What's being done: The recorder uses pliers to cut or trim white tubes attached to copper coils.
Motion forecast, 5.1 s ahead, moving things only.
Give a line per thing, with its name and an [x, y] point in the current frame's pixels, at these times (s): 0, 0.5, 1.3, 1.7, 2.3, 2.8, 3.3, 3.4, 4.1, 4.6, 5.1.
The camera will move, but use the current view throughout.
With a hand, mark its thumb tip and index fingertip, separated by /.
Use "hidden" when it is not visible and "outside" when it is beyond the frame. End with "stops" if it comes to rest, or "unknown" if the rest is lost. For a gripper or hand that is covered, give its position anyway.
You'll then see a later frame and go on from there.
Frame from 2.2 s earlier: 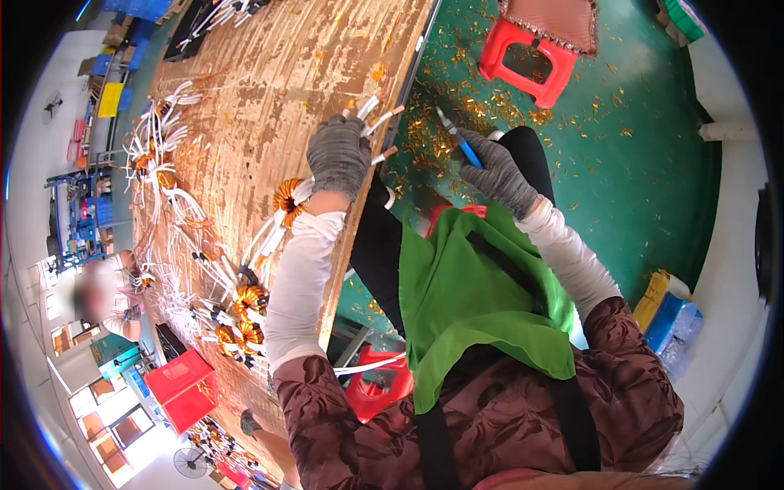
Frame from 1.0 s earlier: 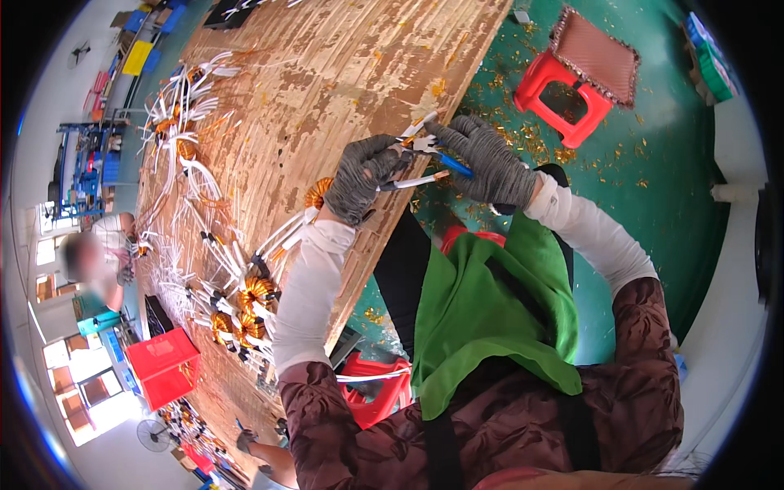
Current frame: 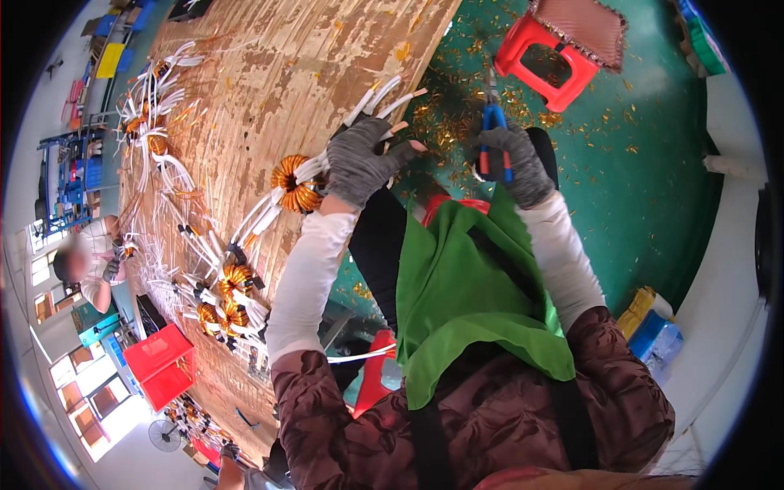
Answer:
blue-handled cutting pliers: [494, 120] [449, 114] [400, 114] [407, 105] [431, 142] [543, 144] [526, 152] [522, 154] [499, 169] [491, 179] [500, 166]
copper coil with white tubes: [298, 183] [288, 181] [292, 184] [286, 183] [294, 183] [282, 187] [145, 147] [74, 144] [218, 109] [240, 190] [255, 188]
left hand: [418, 147]/[395, 135] [356, 107]/[356, 99] [358, 107]/[363, 102] [354, 116]/[364, 113] [411, 137]/[396, 127] [370, 162]/[339, 117] unknown
right hand: [484, 137]/[477, 112] [462, 139]/[442, 91] [424, 146]/[393, 113] [427, 111]/[379, 73] [444, 179]/[418, 142] [534, 159]/[531, 135] [518, 166]/[516, 144] [515, 166]/[514, 146] [495, 187]/[492, 170] [486, 199]/[485, 177] [498, 190]/[499, 159]

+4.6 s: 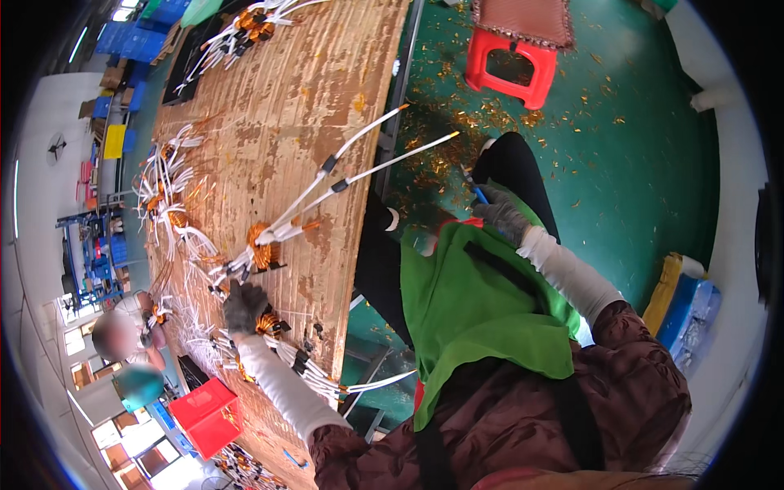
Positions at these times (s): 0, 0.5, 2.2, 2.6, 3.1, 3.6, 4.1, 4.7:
blue-handled cutting pliers: [478, 192] [482, 178] [465, 168] [465, 171] [508, 136] [477, 124] [417, 131] [417, 132]
copper coil with white tubes: [261, 246] [269, 241] [274, 234] [278, 235] [281, 220] [277, 230] [268, 241] [256, 254]
left hand: [232, 281]/[252, 282] [435, 149]/[431, 135] [441, 143]/[438, 138] [454, 160]/[442, 153] [441, 133]/[427, 108] [384, 121]/[388, 114] [372, 127]/[374, 118] [367, 152]/[370, 139]
right hand: [476, 212]/[474, 192] [485, 201]/[480, 172] [472, 187]/[459, 165] [470, 193]/[458, 171] [513, 150]/[511, 122] [486, 148]/[477, 103] [436, 152]/[413, 104] [427, 139]/[397, 103]

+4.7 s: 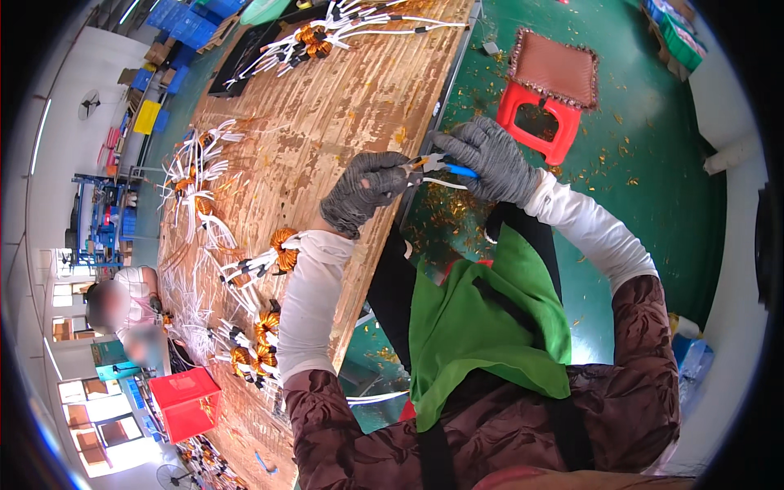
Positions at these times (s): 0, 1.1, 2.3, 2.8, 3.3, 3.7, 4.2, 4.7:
blue-handled cutting pliers: [450, 168] [564, 162] [454, 216] [428, 196] [427, 182] [426, 184] [423, 201] [438, 212]
copper coil with white tubes: [285, 250] [285, 247] [336, 223] [344, 237] [349, 242] [352, 243] [354, 231] [348, 226]
left hand: [404, 178]/[408, 167] [471, 183]/[452, 166] [392, 195]/[391, 188] [383, 195]/[387, 187] [372, 206]/[389, 194] [381, 204]/[393, 195] [397, 188]/[393, 180] [419, 193]/[399, 191]
right hand: [456, 176]/[437, 139] [554, 168]/[551, 160] [460, 236]/[454, 203] [445, 206]/[421, 174] [439, 182]/[405, 166] [438, 182]/[402, 166] [429, 219]/[419, 213] [442, 220]/[433, 213]

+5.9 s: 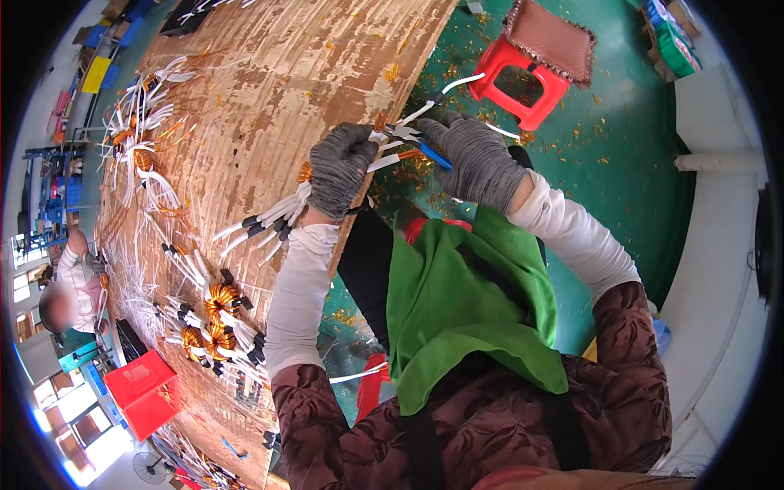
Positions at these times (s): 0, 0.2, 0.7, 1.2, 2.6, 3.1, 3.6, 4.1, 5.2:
blue-handled cutting pliers: [424, 147] [422, 147] [435, 136] [416, 159] [425, 152] [420, 167] [438, 164] [429, 147] [491, 137]
left hand: [374, 147]/[373, 136] [372, 142]/[371, 133] [375, 143]/[379, 136] [367, 134]/[369, 129] [379, 153]/[378, 137] [379, 145]/[378, 133] [416, 152]/[390, 144] [379, 146]/[376, 133] [326, 194]/[314, 151]
right hand: [446, 166]/[428, 129] [443, 164]/[424, 126] [452, 144]/[417, 111] [424, 170]/[411, 143] [443, 170]/[425, 123] [420, 193]/[413, 176] [442, 178]/[432, 165] [432, 162]/[412, 138] [486, 152]/[477, 123]

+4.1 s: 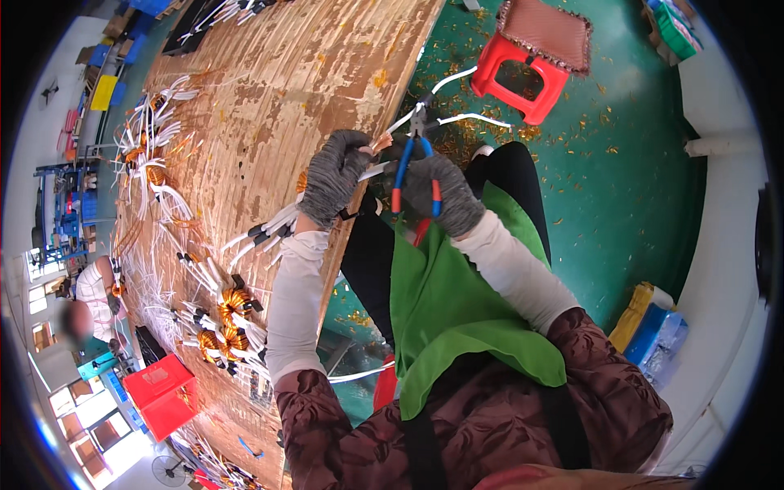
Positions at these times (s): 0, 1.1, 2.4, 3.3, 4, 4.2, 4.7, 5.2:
blue-handled cutting pliers: [416, 149] [479, 135] [467, 189] [393, 132] [381, 124] [378, 136] [376, 157] [415, 131]
copper coil with white tubes: [311, 185] [321, 191] [301, 183] [313, 197] [315, 199] [317, 196] [307, 191] [309, 201]
left hand: [371, 152]/[367, 140] [325, 200]/[312, 160] [279, 168]/[271, 155] [337, 136]/[339, 126] [332, 131]/[341, 124] [333, 128]/[341, 126] [363, 142]/[343, 135] [339, 147]/[340, 142]
right hand: [420, 164]/[400, 142] [474, 150]/[464, 122] [467, 217]/[451, 176] [410, 145]/[386, 114] [398, 134]/[363, 103] [392, 145]/[374, 118] [380, 173]/[372, 173] [427, 151]/[408, 115]

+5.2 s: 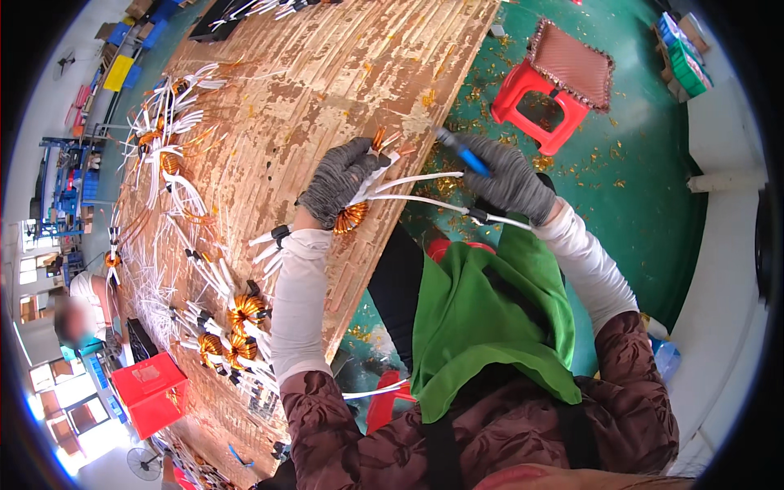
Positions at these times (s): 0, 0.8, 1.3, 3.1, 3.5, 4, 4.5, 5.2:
blue-handled cutting pliers: [466, 154] [429, 154] [430, 149] [434, 185] [498, 136] [420, 162] [416, 156] [410, 163]
copper coil with white tubes: [347, 211] [354, 209] [351, 207] [336, 194] [341, 194] [332, 197] stops
left hand: [385, 159]/[384, 155] [381, 153]/[382, 145] [381, 147]/[387, 140] [420, 172]/[389, 155] [413, 165]/[384, 147] [381, 157]/[378, 143] stops
right hand: [475, 176]/[460, 137] [447, 170]/[433, 137] [448, 168]/[426, 128] [438, 206]/[421, 190] [491, 157]/[488, 133] [438, 182]/[427, 141] [436, 173]/[421, 128] [425, 182]/[416, 160]

